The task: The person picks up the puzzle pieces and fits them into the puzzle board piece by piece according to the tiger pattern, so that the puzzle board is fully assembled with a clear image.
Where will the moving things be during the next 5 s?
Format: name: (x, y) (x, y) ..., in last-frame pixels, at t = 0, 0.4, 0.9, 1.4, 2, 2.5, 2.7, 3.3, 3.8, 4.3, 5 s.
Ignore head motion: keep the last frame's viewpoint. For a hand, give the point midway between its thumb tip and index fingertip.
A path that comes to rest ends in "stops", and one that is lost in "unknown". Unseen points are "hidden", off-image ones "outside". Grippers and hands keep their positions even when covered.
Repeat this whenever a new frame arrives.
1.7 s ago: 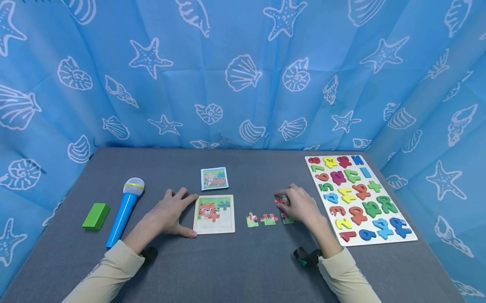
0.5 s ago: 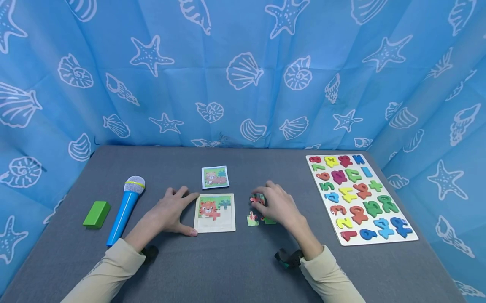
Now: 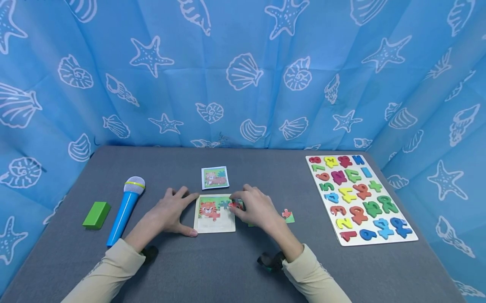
red and teal puzzle piece: (236, 205) (225, 207) (224, 210) (225, 211) stops
right hand: (234, 205) (223, 211) (222, 213) (224, 212) (224, 213) (236, 207) (242, 207) (250, 218) stops

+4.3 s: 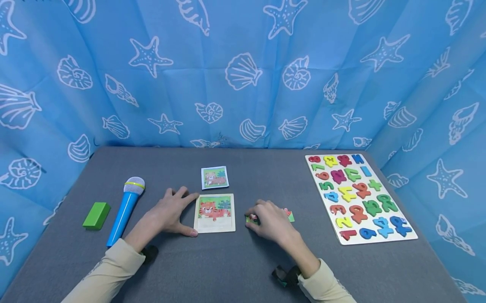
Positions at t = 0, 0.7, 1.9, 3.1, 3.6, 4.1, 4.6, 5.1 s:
green corner puzzle piece with white and orange patch: (251, 219) (250, 220) (202, 221) stops
right hand: (250, 221) (249, 220) (202, 224) (207, 221) (207, 221) (216, 212) (242, 204) (260, 210)

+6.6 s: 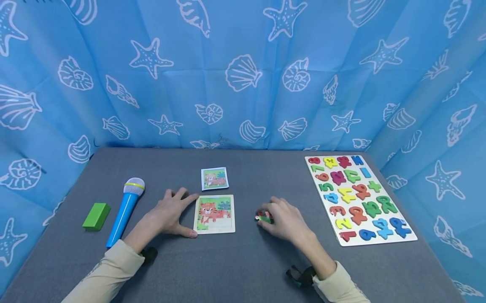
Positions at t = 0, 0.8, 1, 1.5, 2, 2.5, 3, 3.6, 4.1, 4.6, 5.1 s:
green and orange edge puzzle piece with side tabs: (264, 217) (229, 217) (219, 221) (213, 223) stops
right hand: (263, 218) (228, 220) (219, 223) (212, 224) (213, 224) (213, 224) (213, 224) (215, 221) (242, 210) (270, 210) (284, 216)

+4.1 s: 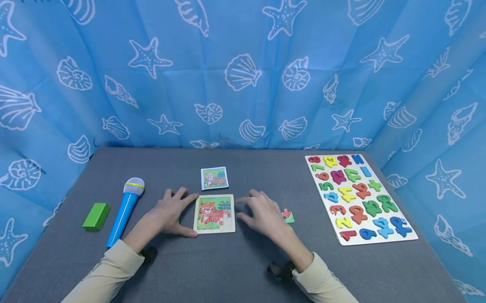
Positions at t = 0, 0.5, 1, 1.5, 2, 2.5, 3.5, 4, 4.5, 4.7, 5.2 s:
green corner puzzle piece with orange top tab: (288, 216) (288, 216) (288, 216) (288, 216) (285, 216) (275, 215) (245, 216) (233, 219) (227, 222) stops
right hand: (242, 210) (270, 210) (284, 215) (285, 218) (283, 217) (273, 216) (243, 218) (230, 222) (224, 224) stops

